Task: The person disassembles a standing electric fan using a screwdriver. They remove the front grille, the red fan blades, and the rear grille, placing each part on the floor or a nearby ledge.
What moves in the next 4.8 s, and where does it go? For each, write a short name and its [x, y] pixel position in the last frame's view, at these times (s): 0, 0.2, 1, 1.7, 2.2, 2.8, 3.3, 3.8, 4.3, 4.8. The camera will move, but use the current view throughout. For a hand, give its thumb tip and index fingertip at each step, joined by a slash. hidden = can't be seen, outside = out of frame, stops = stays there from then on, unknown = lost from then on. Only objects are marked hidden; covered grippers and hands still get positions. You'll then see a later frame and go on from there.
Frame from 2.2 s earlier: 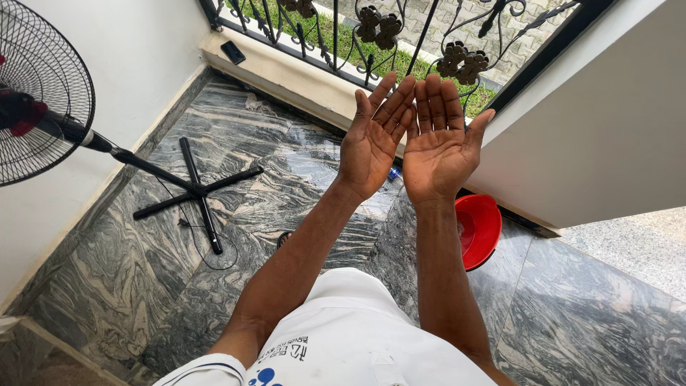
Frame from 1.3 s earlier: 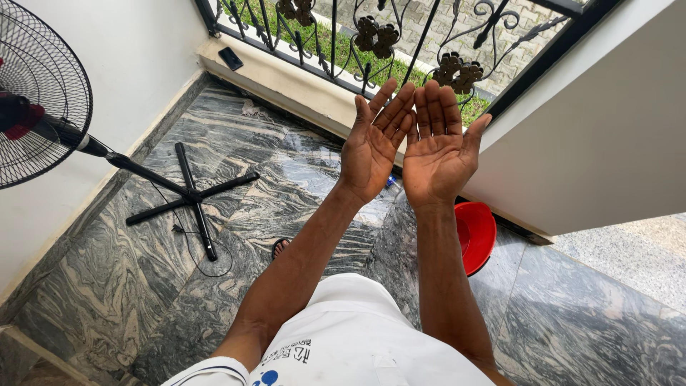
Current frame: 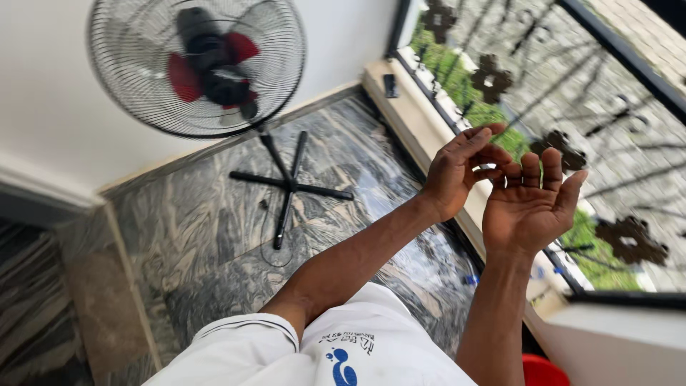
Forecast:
black standing fan with red blades: [212, 71] [212, 71] [212, 71] [212, 71] [135, 53] [135, 61] [163, 69] [169, 71] [164, 56] [164, 56]
left hand: [481, 132]/[500, 126] [407, 117]/[424, 109] [267, 134]/[268, 118] [122, 97]/[112, 92] [38, 37]/[29, 33] [42, 60]/[47, 60] [53, 85]/[70, 83] [68, 106]/[88, 111] [150, 133]/[150, 146] [287, 165]/[286, 165]
right hand: [587, 177]/[552, 160] [504, 141]/[470, 130] [315, 102]/[295, 109] [261, 16]/[267, 5] outside outside [243, 1]/outside [259, 45]/[282, 29] [272, 96]/[283, 88] [377, 193]/[378, 199]

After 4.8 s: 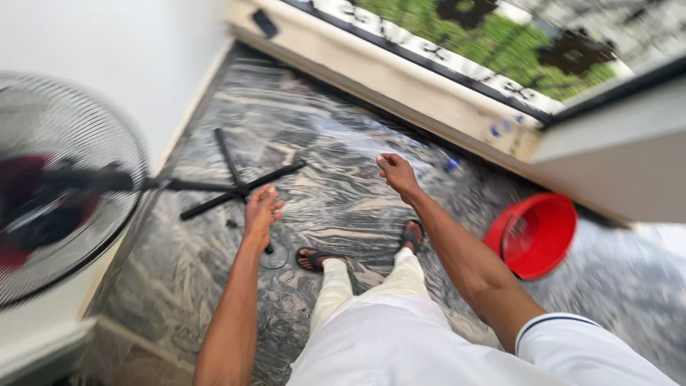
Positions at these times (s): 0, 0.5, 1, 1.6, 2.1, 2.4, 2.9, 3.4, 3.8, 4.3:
black standing fan with red blades: [43, 198] [43, 198] [43, 198] [43, 198] [43, 198] [43, 198] [43, 198] [43, 198] [80, 219] [81, 210]
yellow and black screwdriver: [517, 140] [517, 140] [517, 140] [458, 160] [390, 112] [304, 172] [140, 272] outside outside outside
left hand: [274, 191]/[271, 189] [420, 160]/[413, 156] [462, 123]/[454, 121] [430, 135]/[425, 133] [376, 77]/[350, 60] [233, 155]/[229, 143] [47, 287]/[64, 276] outside outside outside
right hand: [378, 158]/[379, 159] [484, 150]/[487, 154] [478, 114]/[493, 106] [472, 150]/[475, 143] [419, 142]/[409, 108] [335, 191]/[313, 159] [187, 230]/[163, 216] outside outside outside

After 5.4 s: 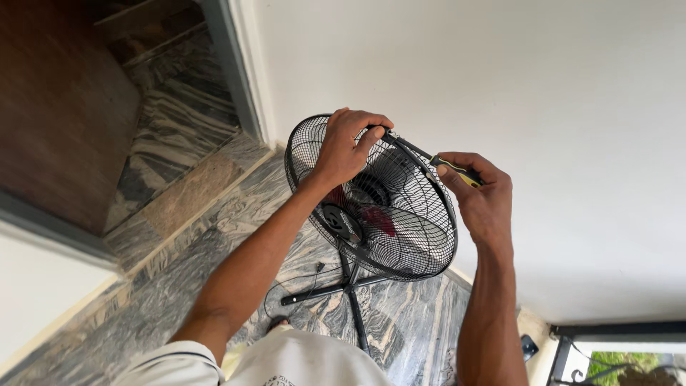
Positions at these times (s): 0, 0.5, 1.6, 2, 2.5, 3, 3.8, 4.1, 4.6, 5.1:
yellow and black screwdriver: [437, 162] [423, 153] [439, 148] [431, 146] [439, 146] stops
left hand: [384, 129]/[388, 128] [374, 123]/[379, 121] [347, 162]/[397, 116] [344, 162]/[395, 116] [347, 164]/[397, 117] stops
right hand: [438, 168]/[441, 158] [420, 161]/[424, 148] [438, 151]/[440, 149] [426, 154]/[439, 143] [463, 141]/[453, 155] [453, 151]/[460, 154] [455, 153]/[465, 152] [457, 145]/[468, 144] [459, 143]/[469, 144] [457, 144]/[465, 148]

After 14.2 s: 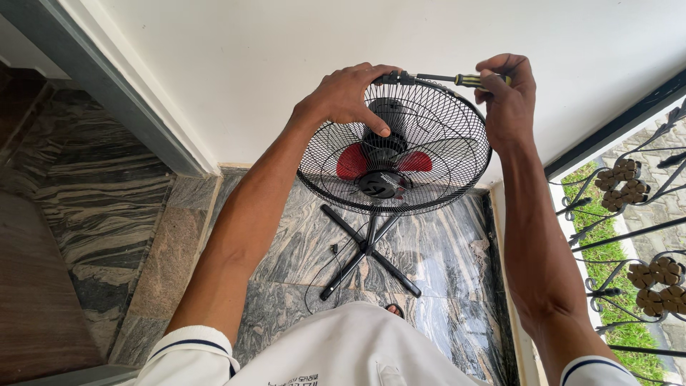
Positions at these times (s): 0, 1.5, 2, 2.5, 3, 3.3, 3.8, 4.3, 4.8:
yellow and black screwdriver: [462, 79] [523, 177] [434, 217] [434, 221] [434, 224] [430, 224] [429, 221] stops
left hand: [384, 145]/[396, 72] [384, 144]/[396, 72] [385, 144]/[397, 73] [381, 146]/[397, 74] [383, 147]/[397, 72] [383, 149]/[397, 72] [389, 134]/[367, 64] [283, 165]/[296, 166] [287, 170]/[301, 170]
right hand: [485, 72]/[494, 65] [514, 171]/[514, 169] [436, 209]/[430, 201] [436, 215]/[426, 201] [434, 218]/[424, 207] [432, 217]/[421, 208] [433, 212]/[425, 206] [427, 209]/[422, 201] [434, 209]/[426, 204]

